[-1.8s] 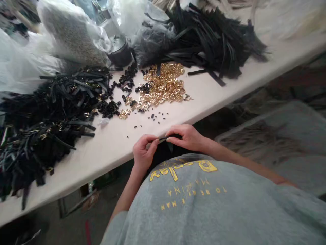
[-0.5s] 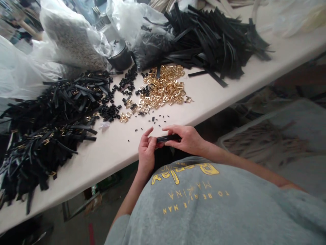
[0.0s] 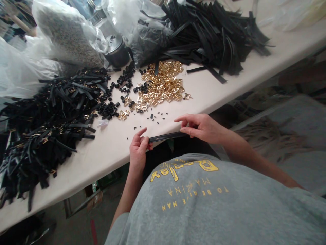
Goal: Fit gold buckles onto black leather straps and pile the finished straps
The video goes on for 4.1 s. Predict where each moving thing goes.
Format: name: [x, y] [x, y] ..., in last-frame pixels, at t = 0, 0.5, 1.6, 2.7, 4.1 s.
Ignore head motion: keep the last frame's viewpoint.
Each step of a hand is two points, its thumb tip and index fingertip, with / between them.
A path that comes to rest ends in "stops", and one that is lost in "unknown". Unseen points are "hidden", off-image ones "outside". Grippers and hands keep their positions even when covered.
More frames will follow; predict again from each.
black leather strap: [167, 137] [168, 138] [161, 139] [153, 143] [156, 142]
left hand: [147, 137]/[146, 129] [153, 138]/[151, 131] [157, 140]/[157, 139] [138, 141]/[143, 139] [145, 141]/[148, 147]
right hand: [181, 130]/[174, 123] [178, 142]/[172, 135] [164, 138]/[161, 138] [159, 143]/[160, 148] [162, 144]/[163, 150]

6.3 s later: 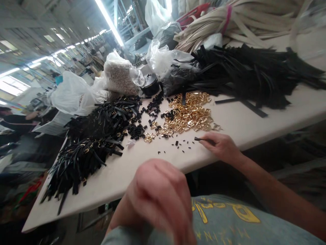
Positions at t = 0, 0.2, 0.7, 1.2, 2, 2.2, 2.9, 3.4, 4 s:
black leather strap: [202, 140] [201, 140] [201, 140] [186, 144] [181, 163] [182, 166] [190, 138] [195, 134] [204, 137]
small black keeper loop: hidden hidden [150, 124] [157, 142] [177, 164] hidden hidden hidden hidden
left hand: [181, 209]/[182, 190] [162, 127]/[162, 127] [150, 126]/[151, 127] [158, 141]/[155, 140] [177, 166]/[177, 161] [185, 170]/[181, 165] [176, 142]/[176, 135] [208, 126]/[206, 111] [198, 127]/[197, 126]
right hand: [201, 141]/[201, 143] [201, 141]/[200, 143] [201, 141]/[200, 142] [186, 145]/[185, 146] [182, 163]/[175, 156] [184, 163]/[176, 152] [194, 145]/[195, 152] [198, 143]/[199, 149] [207, 143]/[204, 150]

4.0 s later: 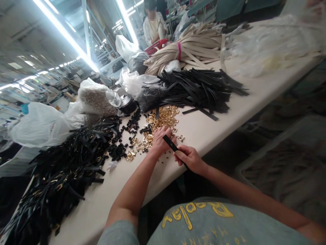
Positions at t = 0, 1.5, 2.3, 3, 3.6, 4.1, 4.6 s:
black leather strap: [173, 146] [149, 156] [150, 159] [154, 171] [156, 173] [154, 172] [159, 173]
gold buckle: hidden [147, 166] [147, 164] [148, 169] [156, 174] stops
heap of gold buckles: [161, 129] [152, 136] stops
left hand: [172, 137]/[171, 136] [148, 168]/[147, 170] [146, 166]/[147, 166] [148, 168]/[145, 166] [155, 169]/[152, 167] [160, 172]/[156, 171] [153, 170]/[152, 169]
right hand: [175, 151]/[176, 157] [146, 165]/[151, 165] [153, 164]/[154, 169] [157, 175]/[156, 179] [158, 177]/[165, 182] [158, 179]/[160, 182] [158, 177]/[162, 179]

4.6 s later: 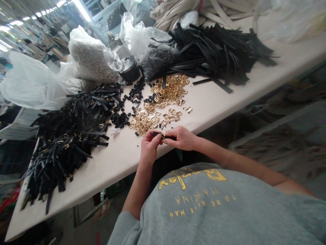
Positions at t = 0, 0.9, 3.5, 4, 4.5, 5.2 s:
black leather strap: [165, 137] [161, 133] hidden hidden hidden [149, 134]

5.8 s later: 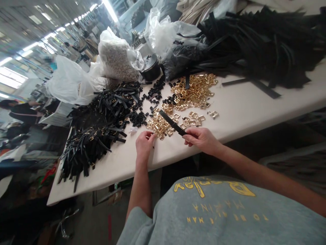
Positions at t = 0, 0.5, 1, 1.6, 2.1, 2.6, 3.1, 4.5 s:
black leather strap: [175, 126] [174, 128] [167, 126] [174, 134] [174, 132] [174, 131] [174, 135] [173, 133]
gold buckle: [182, 131] [180, 133] [174, 131] hidden hidden hidden [182, 143] [182, 139]
small black keeper loop: [152, 135] [156, 133] [167, 132] [181, 143] [180, 142] [180, 142] [179, 142] [178, 137]
left hand: [154, 134]/[152, 135] [157, 135]/[153, 133] [170, 135]/[166, 135] [183, 146]/[179, 141] unknown
right hand: [182, 137]/[186, 141] [180, 139]/[183, 142] [173, 135]/[176, 139] [184, 148]/[185, 150] unknown

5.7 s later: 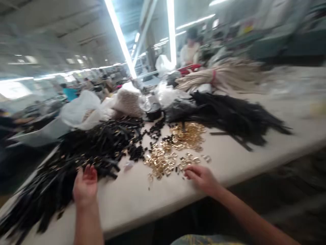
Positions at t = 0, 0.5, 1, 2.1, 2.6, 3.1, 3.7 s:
black leather strap: [242, 142] [242, 142] [250, 139] [190, 189] [193, 192] [196, 193] [196, 190]
right hand: [188, 172]/[185, 173] [230, 143]/[229, 139] [243, 140]/[241, 141] [208, 195]/[209, 199] [197, 197]/[194, 192] [202, 195]/[200, 196] [204, 194]/[202, 193]

